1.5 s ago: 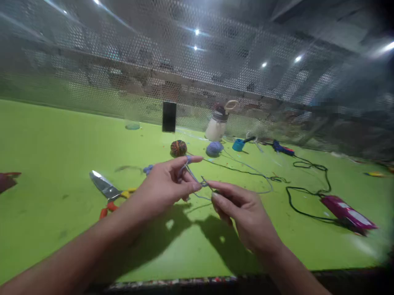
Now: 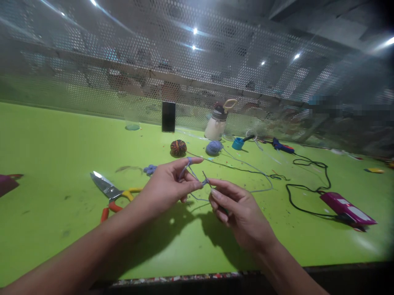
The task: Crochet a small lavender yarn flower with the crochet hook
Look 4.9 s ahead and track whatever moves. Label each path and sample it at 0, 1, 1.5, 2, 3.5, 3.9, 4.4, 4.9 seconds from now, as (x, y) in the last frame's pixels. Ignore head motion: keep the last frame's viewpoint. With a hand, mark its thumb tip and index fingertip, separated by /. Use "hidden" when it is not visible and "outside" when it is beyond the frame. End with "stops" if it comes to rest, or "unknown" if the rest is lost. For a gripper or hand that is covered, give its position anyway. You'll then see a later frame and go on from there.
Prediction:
left hand: (206, 183)/(203, 160) (204, 180)/(203, 169) (198, 172)/(203, 166) (200, 172)/(204, 172) (207, 182)/(205, 169) (202, 178)/(202, 163) (201, 177)/(199, 163) (203, 174)/(198, 156)
right hand: (210, 191)/(206, 182) (207, 189)/(202, 176) (208, 191)/(205, 176) (207, 192)/(202, 180) (210, 194)/(203, 180) (214, 196)/(201, 181) (221, 202)/(200, 182) (217, 199)/(202, 177)

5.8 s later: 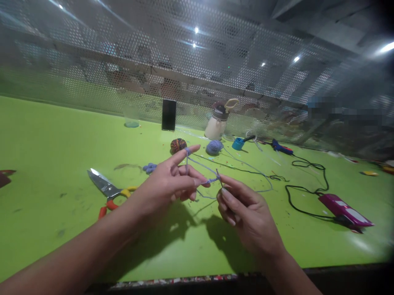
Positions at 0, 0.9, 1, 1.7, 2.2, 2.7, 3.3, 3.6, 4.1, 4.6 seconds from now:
crochet hook: (222, 186) (224, 191) (223, 193) (217, 197) (216, 196) (216, 196) (215, 195) (216, 196) (219, 198) (220, 199)
lavender yarn crochet piece: (209, 181) (213, 190) (213, 192) (212, 195) stops
left hand: (209, 182)/(199, 148) (214, 188)/(199, 151) (216, 192)/(200, 149) (210, 195)/(202, 146) (210, 195)/(200, 149) (213, 192)/(201, 148) (214, 192)/(200, 148) (215, 190)/(197, 150) (213, 192)/(201, 152) (214, 189)/(204, 154)
right hand: (222, 193)/(217, 178) (228, 202)/(223, 189) (230, 205)/(221, 191) (236, 210)/(218, 196) (236, 209)/(216, 194) (235, 209)/(215, 194) (234, 211)/(216, 193) (235, 212)/(216, 196) (232, 211)/(214, 196) (231, 213)/(216, 198)

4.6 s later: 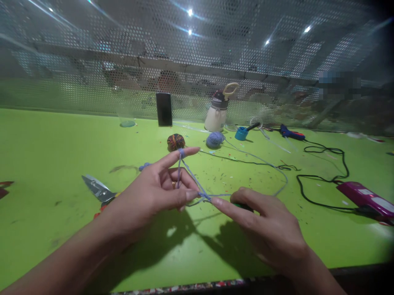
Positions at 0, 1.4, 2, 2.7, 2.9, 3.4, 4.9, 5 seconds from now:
crochet hook: (218, 200) (219, 191) (222, 194) (223, 193) (223, 193) (221, 194) (220, 187) (222, 187)
lavender yarn crochet piece: (204, 196) (206, 194) (207, 192) (207, 191) (207, 191) (207, 194) (211, 189) (210, 189)
left hand: (206, 192)/(197, 151) (208, 197)/(190, 144) (208, 201)/(194, 146) (209, 194)/(194, 147) (211, 195)/(193, 148) (210, 192)/(195, 150) unknown
right hand: (231, 215)/(212, 201) (233, 205)/(216, 188) (229, 204)/(215, 189) (228, 203)/(214, 188) (228, 203)/(215, 188) (231, 206)/(216, 190) (219, 193)/(210, 173) (221, 194)/(214, 174)

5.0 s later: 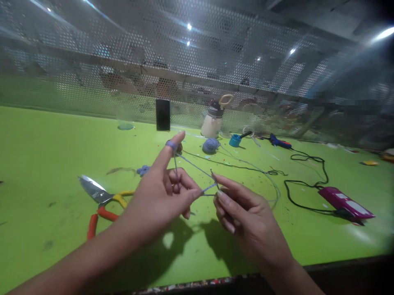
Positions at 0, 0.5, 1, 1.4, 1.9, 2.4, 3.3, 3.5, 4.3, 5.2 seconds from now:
crochet hook: (219, 188) (214, 189) (211, 191) (210, 193) (210, 193) (206, 194) (204, 194) stops
lavender yarn crochet piece: (207, 188) (202, 190) (203, 193) (201, 194) (200, 194) (199, 193) (198, 193) stops
left hand: (204, 190)/(183, 141) (201, 195)/(184, 145) (200, 194)/(194, 142) (197, 194)/(195, 143) (197, 192)/(198, 143) (193, 191)/(198, 143) (193, 191)/(196, 143) (193, 192)/(195, 144) (195, 189)/(194, 146) (192, 189)/(195, 148)
right hand: (217, 194)/(211, 175) (219, 200)/(209, 185) (227, 203)/(208, 190) (229, 205)/(207, 192) (229, 204)/(207, 190) (229, 208)/(204, 194) (229, 209)/(203, 196) (228, 208)/(202, 195) (226, 208)/(203, 193) (222, 209)/(201, 192)

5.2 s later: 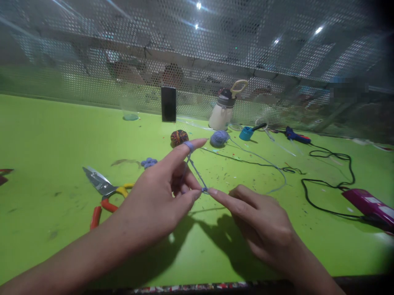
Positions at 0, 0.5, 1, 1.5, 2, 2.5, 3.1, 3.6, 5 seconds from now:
crochet hook: (211, 192) (210, 192) (209, 191) (211, 191) (211, 191) (211, 189) (213, 189) (215, 190) (222, 196)
left hand: (199, 188)/(204, 140) (198, 187)/(205, 141) (200, 187)/(204, 141) (201, 188)/(202, 139) (204, 191)/(202, 139) (203, 188)/(197, 140) (206, 183)/(199, 145) (212, 186)/(200, 148) (210, 187)/(202, 155)

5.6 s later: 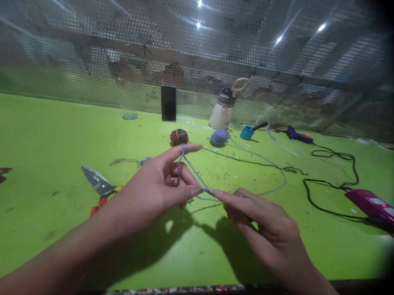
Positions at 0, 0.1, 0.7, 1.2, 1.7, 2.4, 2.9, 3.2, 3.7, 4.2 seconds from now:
left hand: (210, 189)/(200, 149) (210, 187)/(200, 148) (205, 186)/(202, 145) (203, 186)/(203, 144) (205, 187)/(202, 144) (202, 188)/(201, 145) stops
right hand: (235, 213)/(214, 196) (235, 214)/(213, 196) (235, 215)/(213, 195) (232, 218)/(213, 194) (230, 222)/(212, 195) (232, 221)/(213, 196) (233, 219)/(213, 194) (232, 221)/(212, 196) stops

